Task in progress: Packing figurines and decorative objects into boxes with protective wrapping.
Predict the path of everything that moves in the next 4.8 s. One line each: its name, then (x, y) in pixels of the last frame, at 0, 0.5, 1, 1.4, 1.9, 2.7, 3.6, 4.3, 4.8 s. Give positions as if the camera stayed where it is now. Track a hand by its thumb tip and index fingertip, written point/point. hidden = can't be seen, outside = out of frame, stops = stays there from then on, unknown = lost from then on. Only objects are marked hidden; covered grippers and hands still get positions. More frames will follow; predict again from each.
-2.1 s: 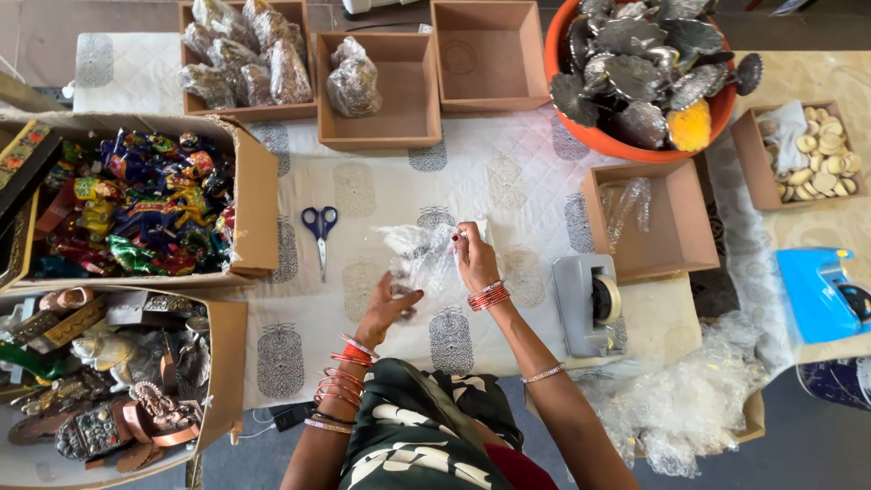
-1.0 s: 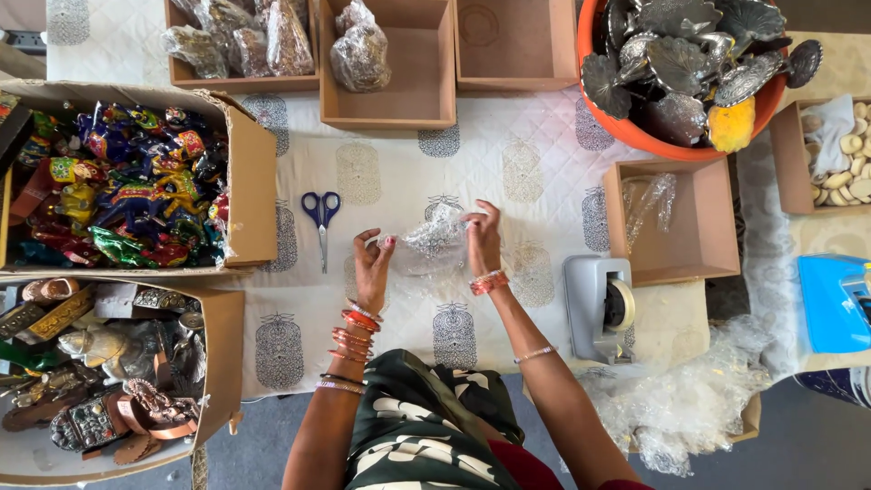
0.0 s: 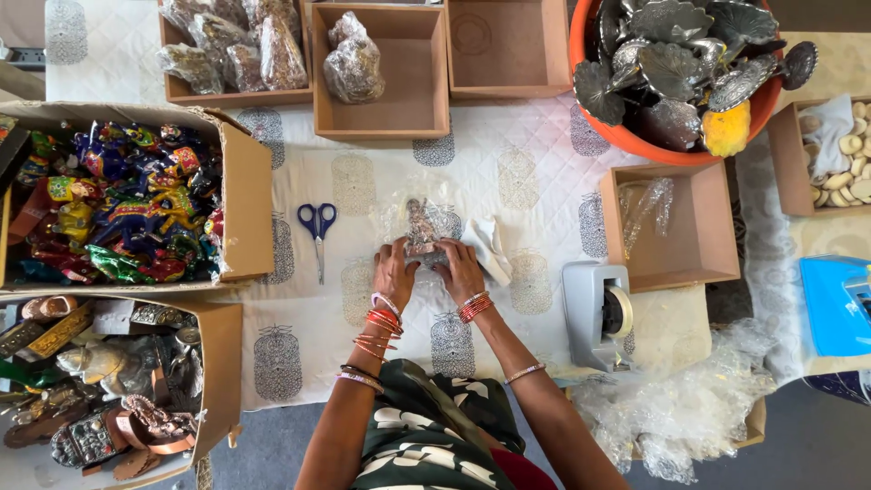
small copper-coloured metal figurine: (421, 229) (424, 227) (425, 227) (444, 251) (482, 302) (450, 271) (450, 253) (457, 256) (450, 252)
clear plastic wrapping sheet: (421, 229) (427, 222) (429, 222) (450, 234) (501, 289) (465, 273) (466, 260) stops
left hand: (416, 265)/(405, 237) (407, 254)/(410, 236) (406, 253)/(407, 244) (415, 288)/(419, 272) (466, 333)/(471, 309) (446, 315)/(453, 288) (455, 296)/(446, 272) (469, 306)/(458, 268) (460, 303)/(443, 265)
right hand: (438, 266)/(438, 242) (439, 258)/(439, 235) (446, 256)/(443, 240) (461, 294)/(474, 266) (483, 321)/(518, 322) (460, 316)/(500, 320) (481, 313)/(497, 288) (480, 315)/(485, 299) (454, 326)/(434, 298)

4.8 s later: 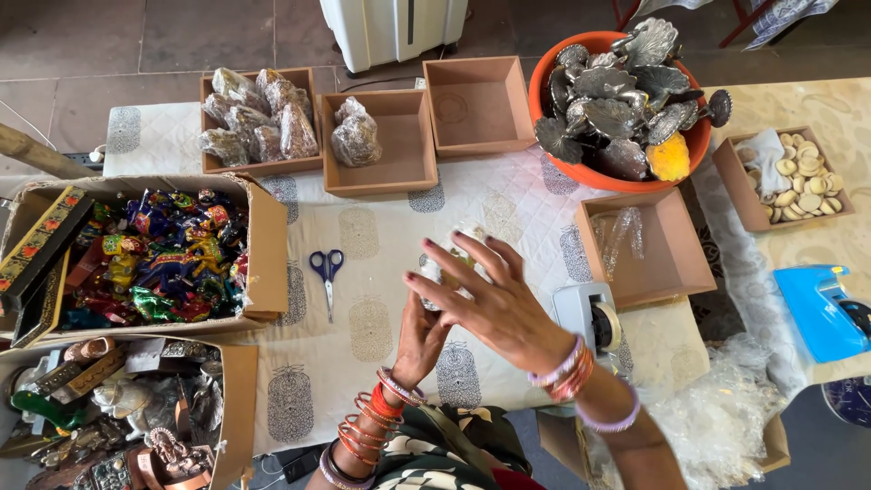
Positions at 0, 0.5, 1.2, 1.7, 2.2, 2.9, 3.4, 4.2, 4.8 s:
left hand: (453, 309)/(435, 278) (445, 299)/(427, 277) (435, 309)/(428, 272) (447, 296)/(434, 275) (444, 293)/(431, 275) (454, 302)/(426, 270) (457, 302)/(429, 266) (463, 303)/(447, 268) (440, 287)/(442, 279)
right hand: (443, 306)/(420, 269) (443, 308)/(426, 296) (453, 313)/(442, 298) (460, 286)/(485, 262) (471, 277)/(465, 272) (464, 287)/(467, 266) (461, 287)/(468, 274) (471, 288)/(467, 278) (459, 307)/(448, 294)

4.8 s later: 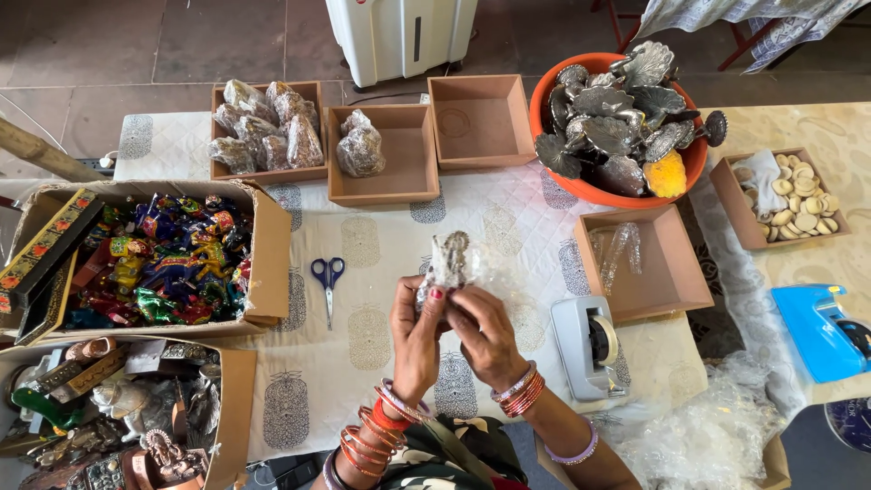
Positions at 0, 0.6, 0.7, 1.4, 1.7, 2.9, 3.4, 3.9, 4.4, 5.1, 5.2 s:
small copper-coloured metal figurine: (445, 272) (443, 275) (442, 275) (447, 271) (449, 268) (452, 270) (460, 274) (466, 274) (461, 271) stops
left hand: (436, 295)/(439, 287) (432, 285)/(434, 285) (435, 287)/(435, 285) (444, 288)/(442, 267) (442, 283)/(448, 266) (449, 284)/(448, 266) (462, 290)/(452, 270) (457, 306)/(467, 274) (450, 300)/(463, 269) (446, 291)/(454, 259) (445, 293)/(449, 264)
right hand: (455, 315)/(443, 301) (483, 291)/(504, 233) (486, 283)/(488, 258) (471, 297)/(459, 287) (470, 307)/(454, 295) (484, 317)/(472, 307) (467, 330)/(454, 318) (472, 336)/(457, 326) (470, 348)/(461, 322) (477, 308)/(461, 296) (471, 310)/(457, 302)

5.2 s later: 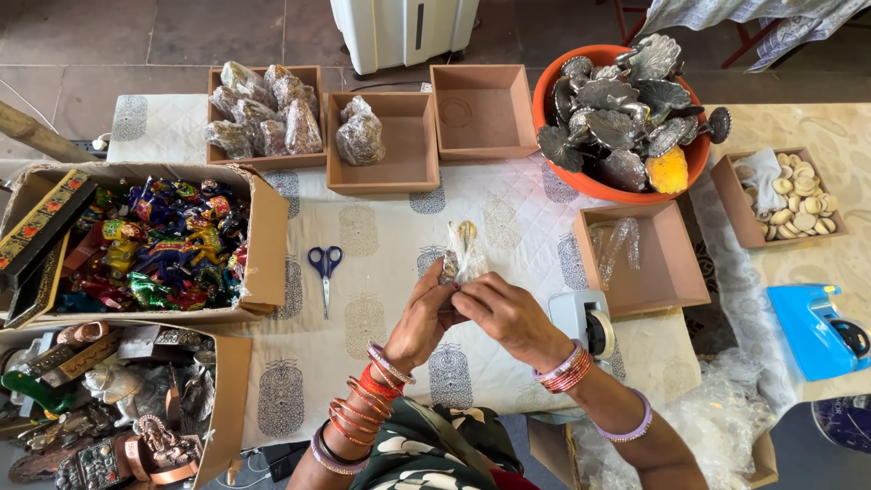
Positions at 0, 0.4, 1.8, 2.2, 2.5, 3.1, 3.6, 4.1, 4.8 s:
small copper-coloured metal figurine: (463, 260) (461, 256) (446, 259) (449, 263) (480, 253) (464, 253) (457, 251) (439, 208) (400, 125)
clear plastic wrapping sheet: (464, 259) (464, 254) (447, 257) (449, 261) (480, 253) (464, 253) (457, 251) (439, 208) (400, 125)
left hand: (446, 288)/(450, 258) (452, 277)/(464, 255) (440, 279)/(438, 253) (437, 315)/(431, 251) (446, 280)/(431, 245) (445, 285)/(443, 262) (438, 280)/(437, 257) (424, 232)/(419, 211) (362, 148)/(368, 123)
right hand: (472, 306)/(459, 296) (472, 304)/(460, 293) (458, 294)/(453, 287) (458, 312)/(459, 286) (491, 288)/(475, 262) (477, 275)/(473, 270) (466, 274)/(460, 247) (441, 233)/(436, 215) (409, 135)/(412, 118)

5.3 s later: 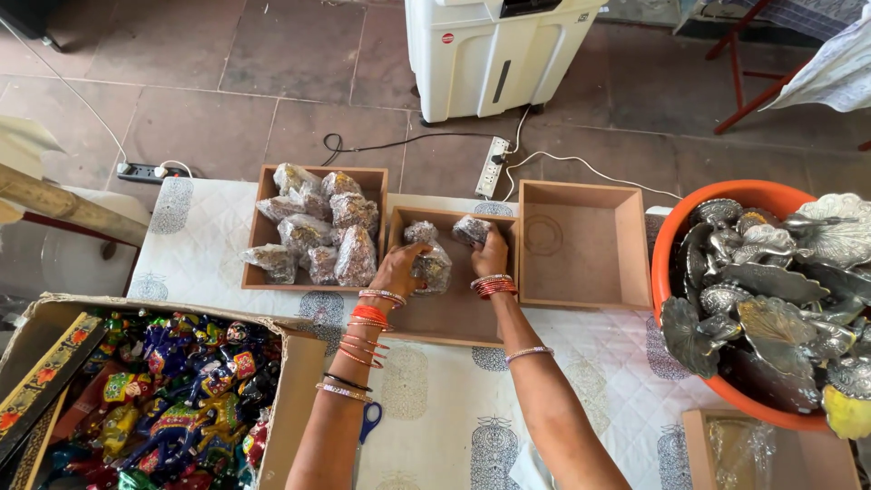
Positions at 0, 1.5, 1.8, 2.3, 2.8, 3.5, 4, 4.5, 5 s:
larger plastic-wrapped figurine: (430, 268) (436, 291) (433, 276) (439, 288) (434, 289) (431, 275) (440, 293) (440, 308) (442, 312)
left hand: (422, 285)/(429, 248) (416, 311)/(421, 280) (411, 307)/(421, 269) (425, 306)/(432, 276) (420, 305)/(423, 259) (413, 293)/(416, 267) (429, 313)/(427, 280) (431, 336)/(433, 307) (431, 335)/(438, 298)
right hand: (478, 243)/(482, 224) (446, 287)/(424, 274) (455, 266)/(447, 252) (440, 261)/(434, 260) (438, 263)/(442, 251) (447, 280)/(439, 263) (451, 269)/(454, 257) (445, 297)/(448, 277) (448, 297)/(438, 293)

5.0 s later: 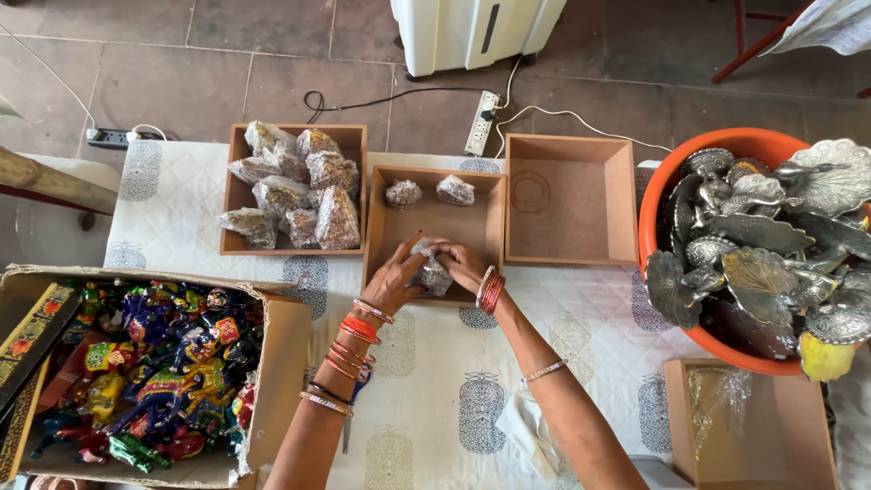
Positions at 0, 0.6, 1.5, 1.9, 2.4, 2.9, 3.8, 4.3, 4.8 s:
larger plastic-wrapped figurine: (431, 269) (432, 265) (423, 259) (422, 263) (426, 259) (456, 386) (449, 457) (464, 452) (465, 436)
left hand: (421, 292)/(427, 255) (421, 280)/(422, 247) (398, 255)/(415, 235) (408, 236)/(416, 235) (398, 256)/(414, 239) (430, 375)/(448, 367) (447, 451)/(414, 406) (458, 444)/(452, 395) (457, 440)/(457, 424)
right hand: (438, 255)/(428, 251) (432, 244)/(421, 230) (423, 272)/(428, 242) (423, 274)/(428, 244) (426, 281)/(430, 248) (464, 416)/(454, 396) (459, 461)/(459, 424) (474, 448)/(485, 428) (478, 400)/(475, 395)

